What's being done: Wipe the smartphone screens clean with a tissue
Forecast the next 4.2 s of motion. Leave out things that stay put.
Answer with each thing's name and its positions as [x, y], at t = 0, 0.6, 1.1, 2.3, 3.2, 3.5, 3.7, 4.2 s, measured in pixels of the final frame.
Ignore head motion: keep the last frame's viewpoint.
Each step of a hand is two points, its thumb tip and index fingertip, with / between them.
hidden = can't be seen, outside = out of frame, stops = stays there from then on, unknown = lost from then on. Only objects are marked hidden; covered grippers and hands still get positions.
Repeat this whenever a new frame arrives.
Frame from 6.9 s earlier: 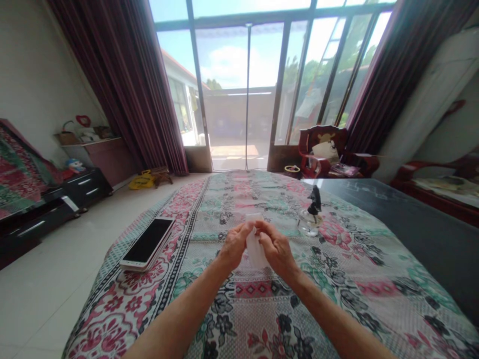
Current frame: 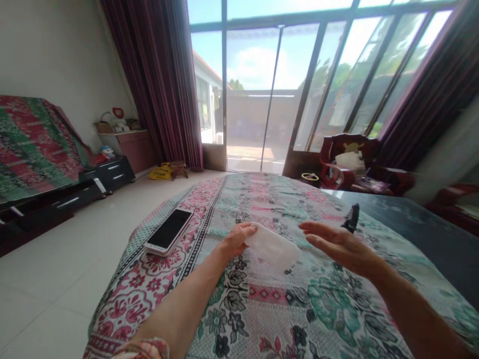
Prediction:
white tissue: [272, 247] [273, 256] hidden [287, 250] [294, 231] [287, 221] [268, 236] [257, 246]
white smartphone: [170, 228] [170, 228] [170, 228] [214, 237] [268, 254] [265, 258] [263, 261] [263, 262]
left hand: [260, 228]/[261, 229] [262, 231]/[263, 232] [232, 217]/[235, 212] [213, 250]/[209, 232] [274, 273]/[259, 242] [268, 289]/[254, 261] stops

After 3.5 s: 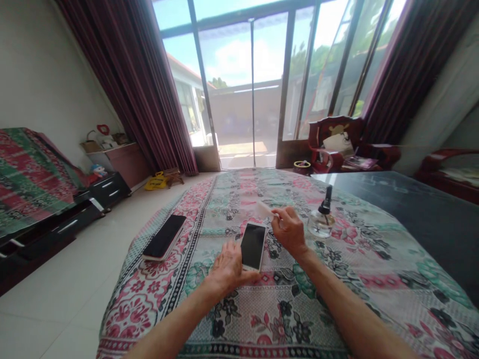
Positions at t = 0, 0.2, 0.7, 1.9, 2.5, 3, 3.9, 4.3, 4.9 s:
white tissue: [266, 210] [251, 226] [244, 237] [245, 224] [242, 244] [246, 228] [251, 219] [251, 220] [250, 228]
white smartphone: [252, 246] [251, 250] [250, 250] [249, 249] [248, 248] [250, 249] [257, 237] stops
left hand: [257, 273]/[244, 251] [255, 273]/[242, 254] [255, 272]/[242, 253] [240, 267]/[234, 262] [240, 268]/[235, 262] [243, 268]/[238, 259] [249, 254]/[247, 245] stops
right hand: [277, 217]/[272, 213] [264, 233]/[258, 231] [250, 244]/[243, 241] [247, 227]/[243, 229] [245, 249]/[241, 252] [249, 231]/[247, 234] [254, 224]/[251, 226] [254, 224]/[250, 226] [254, 232]/[248, 234]

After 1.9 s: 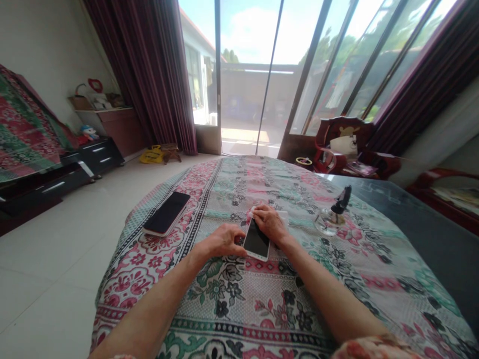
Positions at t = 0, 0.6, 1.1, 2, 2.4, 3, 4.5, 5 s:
white tissue: [254, 212] [251, 232] [256, 216] [260, 208] [261, 209] [260, 217] [261, 219] [269, 210]
white smartphone: [258, 237] [258, 236] [259, 238] [265, 228] stops
left hand: [246, 254]/[240, 248] [246, 255]/[240, 248] [248, 255]/[243, 246] [255, 242]/[252, 233] [255, 242]/[251, 235] [256, 243]/[253, 235] [256, 245]/[258, 223] [256, 244]/[258, 225]
right hand: [254, 215]/[250, 216] [253, 237]/[248, 239] [257, 219]/[253, 222] [262, 214]/[258, 215] [261, 213]/[257, 215] [263, 221]/[255, 222] [266, 223]/[260, 226] [271, 212]/[266, 214]

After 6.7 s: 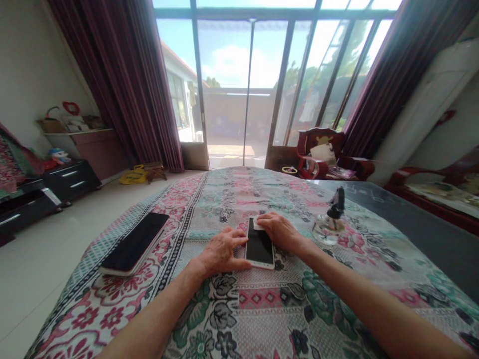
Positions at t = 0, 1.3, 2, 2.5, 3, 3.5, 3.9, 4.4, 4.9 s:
white tissue: [258, 223] [253, 251] [263, 248] [269, 260] [264, 237] [260, 241] [258, 227] [255, 248] [251, 218]
left hand: [250, 266]/[251, 246] [251, 268]/[248, 241] [249, 269]/[249, 242] [248, 269]/[249, 241] [248, 267]/[251, 241] [252, 267]/[252, 235] stops
right hand: [262, 225]/[256, 230] [258, 253]/[249, 258] [273, 249]/[259, 241] [270, 246]/[263, 248] [276, 246]/[261, 244] [264, 248]/[255, 245] [259, 229]/[252, 232] [259, 250]/[250, 254] [253, 220]/[248, 224]

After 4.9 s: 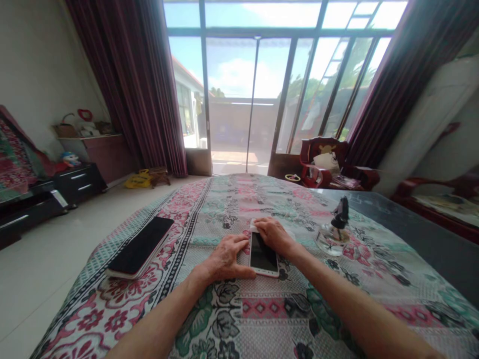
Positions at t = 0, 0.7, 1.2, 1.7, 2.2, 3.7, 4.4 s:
white tissue: [254, 225] [255, 250] [256, 231] [265, 237] [269, 248] [257, 247] [255, 244]
right hand: [257, 227]/[252, 231] [259, 254]/[251, 258] [258, 233]/[253, 238] [267, 242]/[260, 245] [273, 251]/[265, 255] [261, 250]/[253, 253] [260, 247]/[253, 251]

